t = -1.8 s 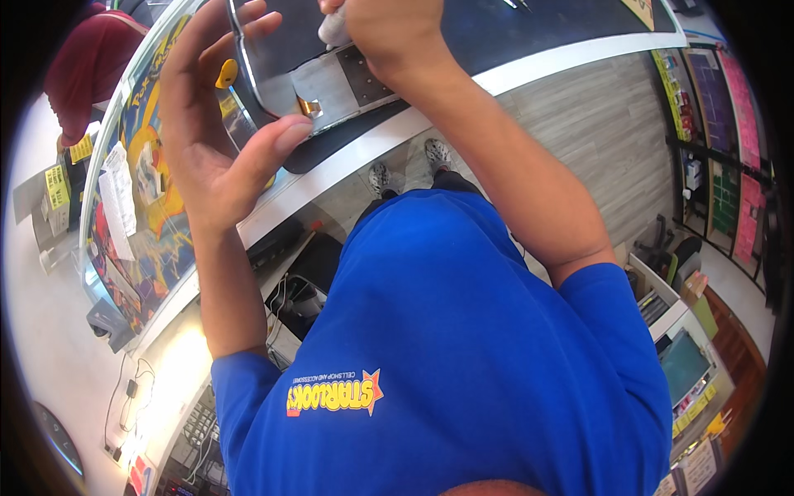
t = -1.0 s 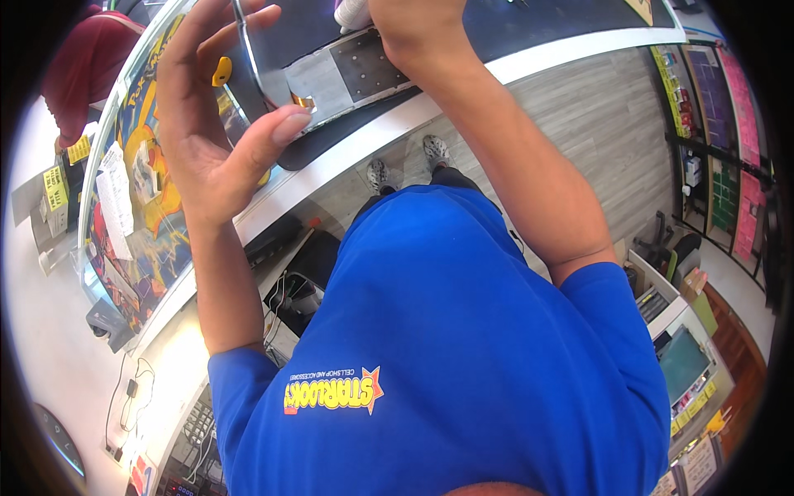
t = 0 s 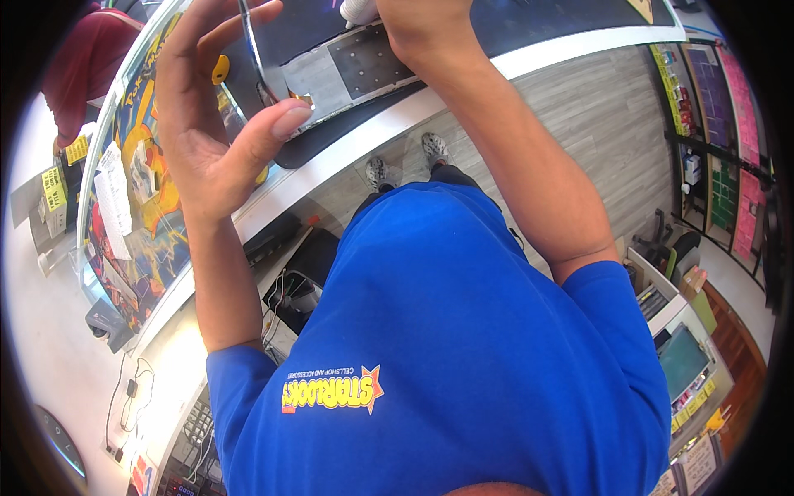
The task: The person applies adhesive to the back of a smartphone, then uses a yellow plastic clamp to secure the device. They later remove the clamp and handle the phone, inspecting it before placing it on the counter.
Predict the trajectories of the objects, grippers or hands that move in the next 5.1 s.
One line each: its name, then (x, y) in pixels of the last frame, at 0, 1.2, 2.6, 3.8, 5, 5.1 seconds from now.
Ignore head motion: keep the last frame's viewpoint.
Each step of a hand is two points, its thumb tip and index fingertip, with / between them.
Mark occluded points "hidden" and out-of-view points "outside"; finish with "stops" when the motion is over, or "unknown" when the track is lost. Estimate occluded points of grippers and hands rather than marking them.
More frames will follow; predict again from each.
black phone screen panel: (261, 53) (261, 51) (268, 52) (292, 45) (298, 45) (298, 43)
white adhesive tube: (360, 10) (400, 6) outside outside stops

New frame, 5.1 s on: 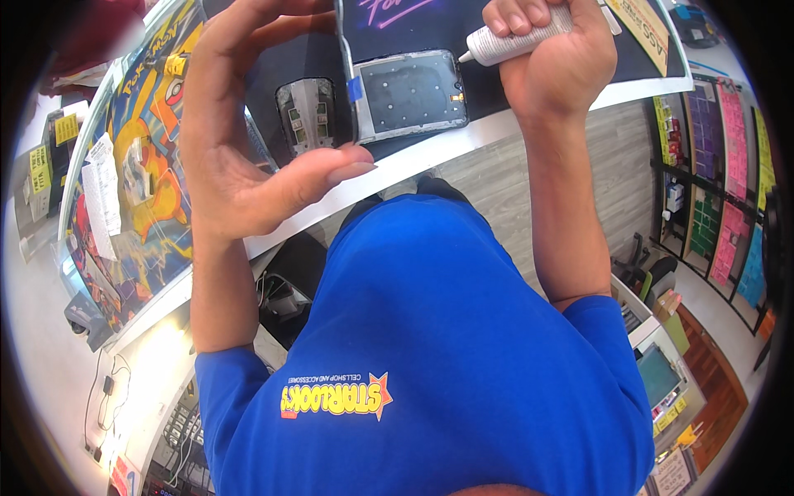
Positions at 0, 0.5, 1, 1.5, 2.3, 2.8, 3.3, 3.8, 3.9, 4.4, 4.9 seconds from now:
black phone screen panel: (350, 74) (352, 76) (358, 80) (363, 82) (350, 75) (341, 75) (336, 74) (328, 75) (329, 75) (320, 72) (355, 71)
white adhesive tube: (521, 37) (512, 24) (508, 19) (511, 23) (437, 24) (445, 25) (461, 25) (411, 32) (401, 33) (474, 30) (605, 72)
left hand: (339, 161)/outside (339, 163)/outside (343, 163)/outside (346, 161)/outside (343, 160)/outside (339, 158)/outside (342, 160)/outside (338, 152)/outside (342, 153)/outside (342, 151)/outside (352, 137)/outside
right hand: outside outside outside outside outside outside outside outside outside outside (662, 41)/(655, 60)

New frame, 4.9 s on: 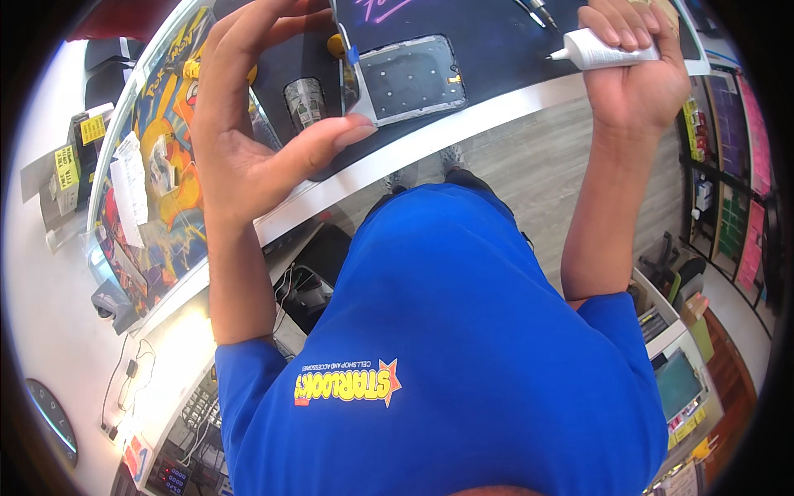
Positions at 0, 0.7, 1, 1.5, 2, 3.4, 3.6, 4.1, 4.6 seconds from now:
black phone screen panel: (347, 64) (378, 59) (390, 69) (393, 61) (388, 77) (365, 84) stops
white adhesive tube: (608, 50) (595, 57) (584, 64) (767, 213) (700, 153) (688, 136) (676, 117) (625, 77) (281, 57)
left hand: (346, 124)/outside (398, 115)/outside (410, 119)/(418, 7) (426, 118)/(426, 2) (414, 123)/(423, 20) (406, 201)/(381, 82) (426, 199)/(385, 76) (459, 170)/(400, 58) (132, 243)/(130, 181)
right hand: (661, 12)/(655, 31) (615, 2)/(621, 31) (600, 7)/(603, 35) (766, 212)/(765, 208) (715, 148)/(712, 153) (708, 122)/(705, 132) (700, 97)/(698, 111) (657, 35)/(657, 54) outside

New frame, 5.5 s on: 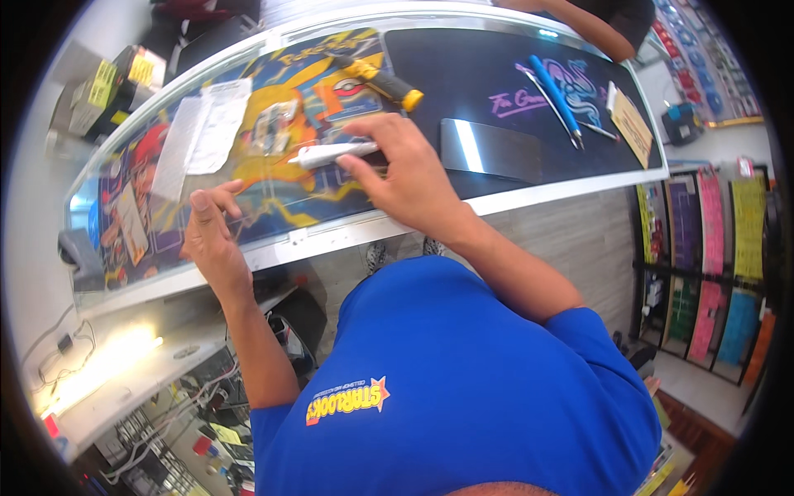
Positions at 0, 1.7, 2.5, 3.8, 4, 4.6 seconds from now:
smartphone body: (490, 151) (500, 148) (488, 172) (495, 142) (494, 144) (512, 134)
black phone screen panel: (490, 150) (500, 148) (487, 172) (494, 141) (493, 144) (510, 134)
white adhesive tube: (335, 154) hidden (343, 179) stops
left hand: (209, 194)/(227, 207) (483, 178)/(495, 106) (476, 178)/(466, 145) (496, 123)/(491, 120) (502, 117)/(499, 118) (537, 120)/(524, 114)
right hand: (351, 160)/(355, 129) (509, 162)/(492, 155) (505, 183)/(493, 169) (532, 153)/(500, 144) (549, 153)/(506, 152) (570, 171)/(529, 154)

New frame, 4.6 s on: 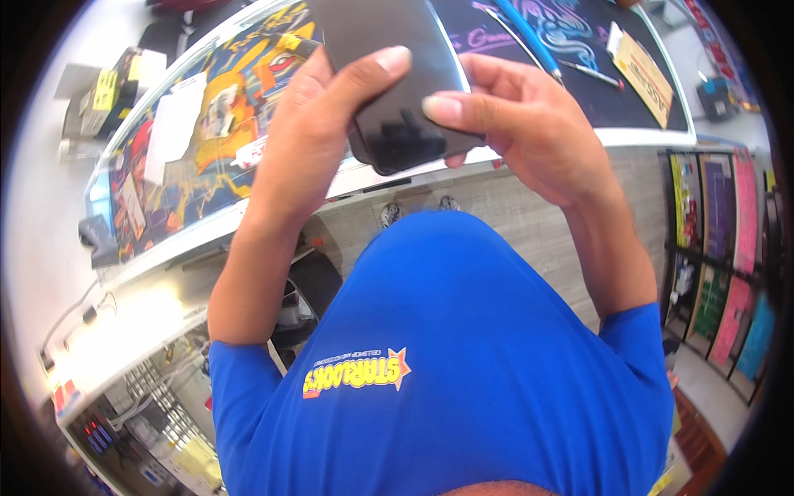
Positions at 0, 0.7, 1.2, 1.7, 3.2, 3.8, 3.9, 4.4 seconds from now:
smartphone body: (395, 77) (310, 343) (382, 335) (373, 347) (364, 399) (293, 374) (270, 369) (319, 350)
black phone screen panel: (395, 77) (310, 343) (382, 335) (373, 347) (364, 399) (293, 374) (270, 369) (319, 350)
yellow plastic clamp: hidden hidden (289, 186) (291, 184) (410, 357) (319, 355) (292, 352) (325, 334)
left hand: (390, 51)/(406, 48) (310, 344)/(302, 334) (385, 334)/(387, 333) (373, 346)/(377, 346) (372, 415)/(343, 371) (274, 387)/(262, 353) (261, 380)/(252, 350) (316, 355)/(315, 347)
right hand: (441, 105)/(410, 95) (349, 285)/(349, 272) (293, 181)/(290, 182) (292, 181)/(282, 183) (434, 368)/(413, 342) (332, 366)/(315, 343) (309, 366)/(298, 348) (305, 237)/(312, 238)

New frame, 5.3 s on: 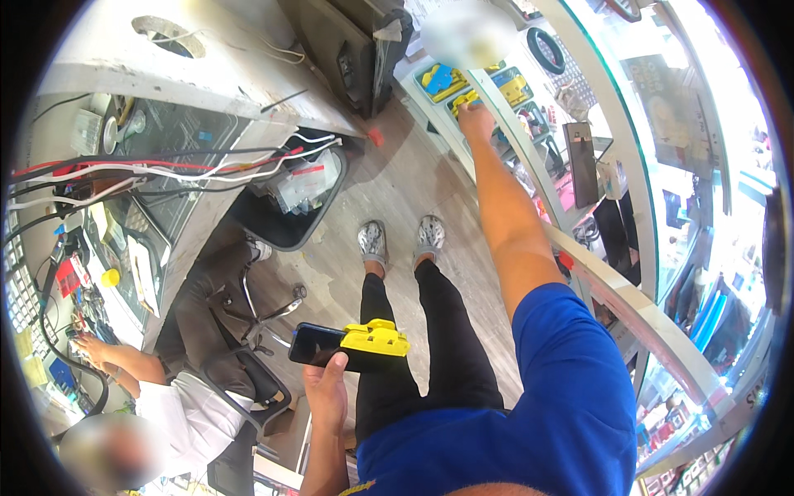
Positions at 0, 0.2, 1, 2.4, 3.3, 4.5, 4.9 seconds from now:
smartphone body: (341, 350) (342, 345) outside outside outside outside outside
black phone screen panel: (341, 350) (342, 345) outside outside outside outside outside
yellow plastic clamp: (376, 339) (377, 334) outside outside outside outside outside
left hand: (343, 355)/(335, 338) (344, 355)/(335, 334) outside outside/(598, 490) outside outside outside
right hand: (459, 102)/(467, 108) (471, 97)/(479, 101) (322, 479)/(304, 450) outside outside outside outside

